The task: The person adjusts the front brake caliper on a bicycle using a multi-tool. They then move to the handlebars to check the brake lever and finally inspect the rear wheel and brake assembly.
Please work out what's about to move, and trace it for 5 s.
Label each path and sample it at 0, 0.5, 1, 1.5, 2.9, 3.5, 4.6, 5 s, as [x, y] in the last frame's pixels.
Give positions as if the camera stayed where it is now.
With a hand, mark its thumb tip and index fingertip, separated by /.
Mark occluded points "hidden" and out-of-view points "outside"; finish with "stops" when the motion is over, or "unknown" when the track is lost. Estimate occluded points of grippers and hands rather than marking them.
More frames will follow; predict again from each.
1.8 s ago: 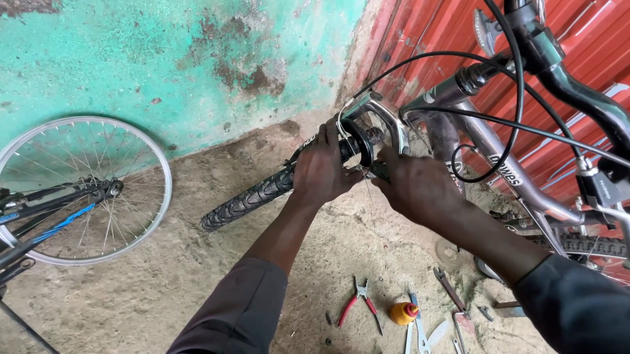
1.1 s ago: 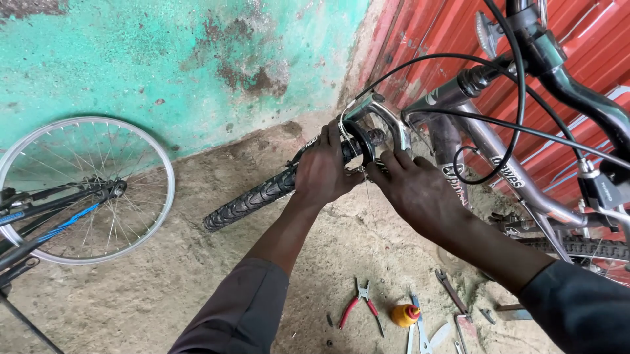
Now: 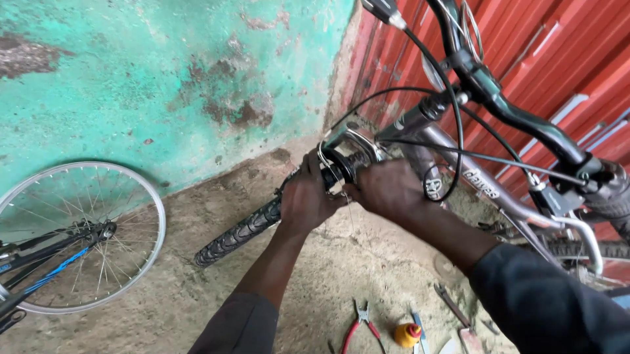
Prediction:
folding bicycle multi-tool: [356, 190] [373, 196] [378, 197] [392, 214] outside stops
grey Dawes bicycle: [418, 143] [418, 143] [418, 143] [418, 143] [420, 145] [420, 147] [430, 158] [444, 168]
left hand: [350, 204]/[315, 152] [349, 205]/[316, 151] [348, 204]/[317, 151] [343, 208]/[317, 150] [276, 227]/[256, 209] [279, 228]/[260, 217] [275, 227]/[254, 203] [288, 244]/[254, 208]
right hand: [355, 190]/[373, 191] [363, 176]/[378, 190] [366, 176]/[379, 197] [377, 191]/[383, 204] [588, 278]/outside [580, 231]/outside [608, 267]/outside [625, 262]/outside

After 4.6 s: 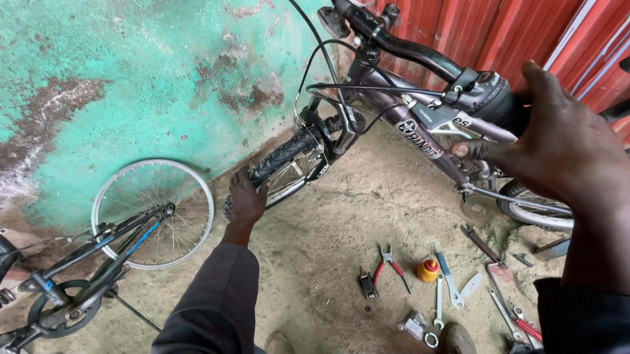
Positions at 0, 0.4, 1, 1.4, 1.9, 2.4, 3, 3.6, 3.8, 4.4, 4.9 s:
folding bicycle multi-tool: [367, 286] [367, 286] [367, 286] [334, 264] [327, 148] [388, 144] [435, 141] [433, 147] [370, 167] [183, 160] [222, 148]
grey Dawes bicycle: [386, 101] [388, 108] [379, 101] [379, 101] [406, 105] [391, 102] [375, 102] [378, 106] [378, 101] [378, 100] [378, 106]
left hand: [268, 184]/[248, 168] [275, 194]/[241, 170] [303, 179]/[304, 179] [307, 209]/[312, 214] [321, 161]/[328, 159] [310, 156]/[310, 155] [292, 153]/[303, 153] [298, 159]/[311, 165] [299, 158]/[307, 154] [305, 164]/[308, 163] [306, 165]/[313, 166]
right hand: [484, 161]/[535, 65] [480, 153]/[543, 94] [349, 249]/[355, 244] [356, 300]/[363, 284] [381, 170]/[385, 174] [491, 132]/[492, 150] [478, 122]/[464, 117] [476, 118]/[476, 115] [434, 155]/[428, 155] [320, 190]/[312, 183] [332, 184]/[316, 175]

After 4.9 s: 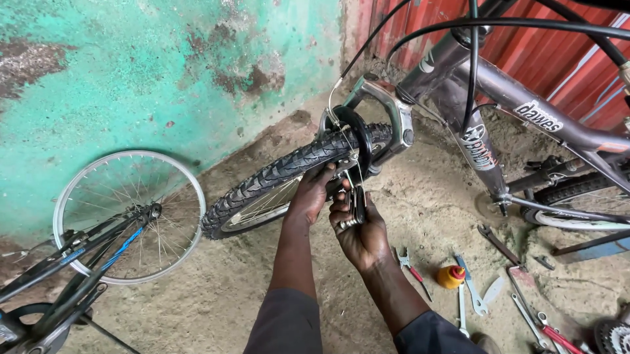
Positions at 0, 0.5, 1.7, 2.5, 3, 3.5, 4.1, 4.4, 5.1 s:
folding bicycle multi-tool: [356, 206] [348, 220] [363, 198] [346, 206] [346, 203] [352, 195] stops
left hand: [333, 169]/[339, 168] [333, 165]/[338, 171] [327, 166]/[333, 167] [342, 166]/[340, 168] [347, 145]/[328, 166] [348, 147]/[339, 163] [349, 151]/[341, 162] [348, 148]/[343, 161] [326, 163]/[327, 164]
right hand: [367, 192]/[348, 182] [345, 195]/[344, 196] [347, 202]/[358, 192] [338, 198]/[337, 187] [339, 204]/[337, 185] [335, 199]/[345, 187] [340, 205]/[342, 183] [344, 202]/[345, 186] [342, 196]/[346, 186]

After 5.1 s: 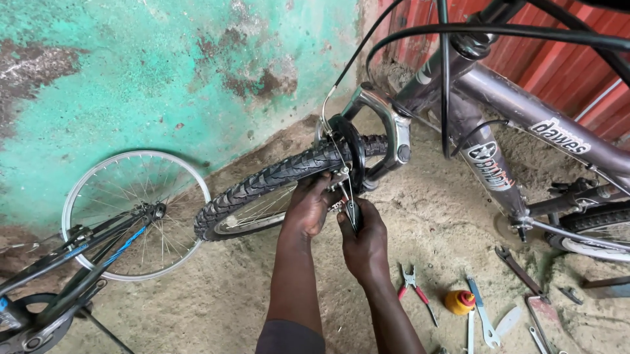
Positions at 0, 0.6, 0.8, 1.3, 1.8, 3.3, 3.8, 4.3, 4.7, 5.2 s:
folding bicycle multi-tool: [352, 213] [348, 216] [348, 215] [344, 213] [342, 221] [349, 212] [346, 213] [344, 214] [341, 211] [340, 210]
left hand: [326, 177]/[329, 177] [323, 180]/[325, 182] [325, 176]/[328, 179] [323, 173]/[332, 177] [321, 171]/[328, 181] [323, 171]/[329, 180] [324, 173]/[331, 178] [320, 168]/[325, 173] [304, 152]/[317, 168] [304, 152]/[316, 166]
right hand: [339, 215]/[345, 203] [336, 218]/[342, 207] [337, 217]/[344, 208] [333, 214]/[334, 210] [339, 213]/[334, 208] [334, 212]/[335, 208] [335, 216]/[336, 207] [330, 215]/[338, 207] [327, 211]/[334, 205] [328, 210]/[337, 201]

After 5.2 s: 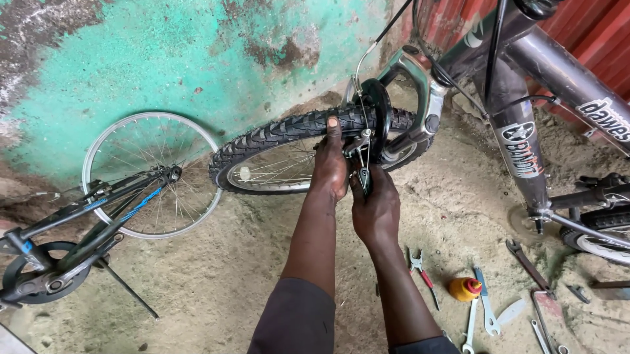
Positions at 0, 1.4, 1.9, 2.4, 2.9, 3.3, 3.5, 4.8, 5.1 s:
folding bicycle multi-tool: [363, 180] [359, 196] [366, 185] [370, 185] [377, 185] [371, 186] [370, 187] [368, 186] [363, 185]
left hand: [335, 116]/[341, 136] [344, 138]/[355, 146] [336, 142]/[344, 146] [356, 150]/[355, 140] [364, 158]/[356, 151] [345, 140]/[343, 142] [346, 139]/[350, 140] [341, 142]/[350, 149] [343, 144]/[350, 153]
right hand: [351, 179]/[360, 171] [365, 170]/[366, 176] [353, 180]/[371, 182] [362, 176]/[367, 181] [367, 175]/[371, 180] [363, 176]/[367, 180] [366, 177]/[368, 179] [362, 174]/[354, 188] [353, 191]/[369, 180]

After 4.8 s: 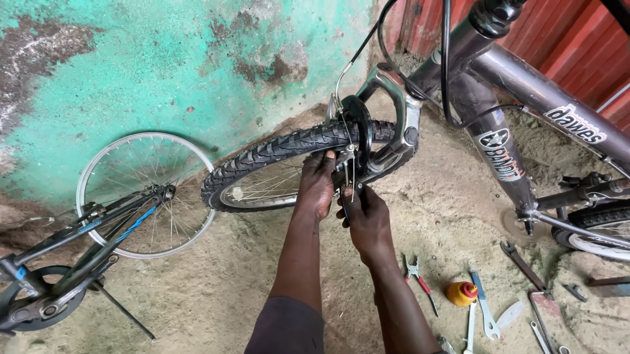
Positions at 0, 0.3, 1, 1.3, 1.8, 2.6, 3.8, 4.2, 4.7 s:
folding bicycle multi-tool: [355, 198] [352, 196] [355, 202] [359, 205] [364, 208] [358, 205] [344, 193] stops
grey Dawes bicycle: [471, 97] [471, 97] [471, 97] [471, 97] [471, 97] [471, 97] [471, 97] [471, 97] [453, 98]
left hand: [329, 154]/[338, 161] [332, 155]/[339, 164] [330, 162]/[339, 166] [336, 165]/[343, 167] [354, 181]/[358, 190] [344, 170]/[348, 185] [330, 154]/[338, 162] [333, 153]/[324, 156] [313, 159]/[303, 131]
right hand: [349, 186]/[343, 199] [342, 202]/[358, 191] [342, 210]/[352, 181] [348, 212]/[353, 183] [352, 212]/[358, 183] [344, 211]/[356, 181] [329, 199]/[345, 169] [333, 196]/[344, 178] [330, 195]/[343, 176]

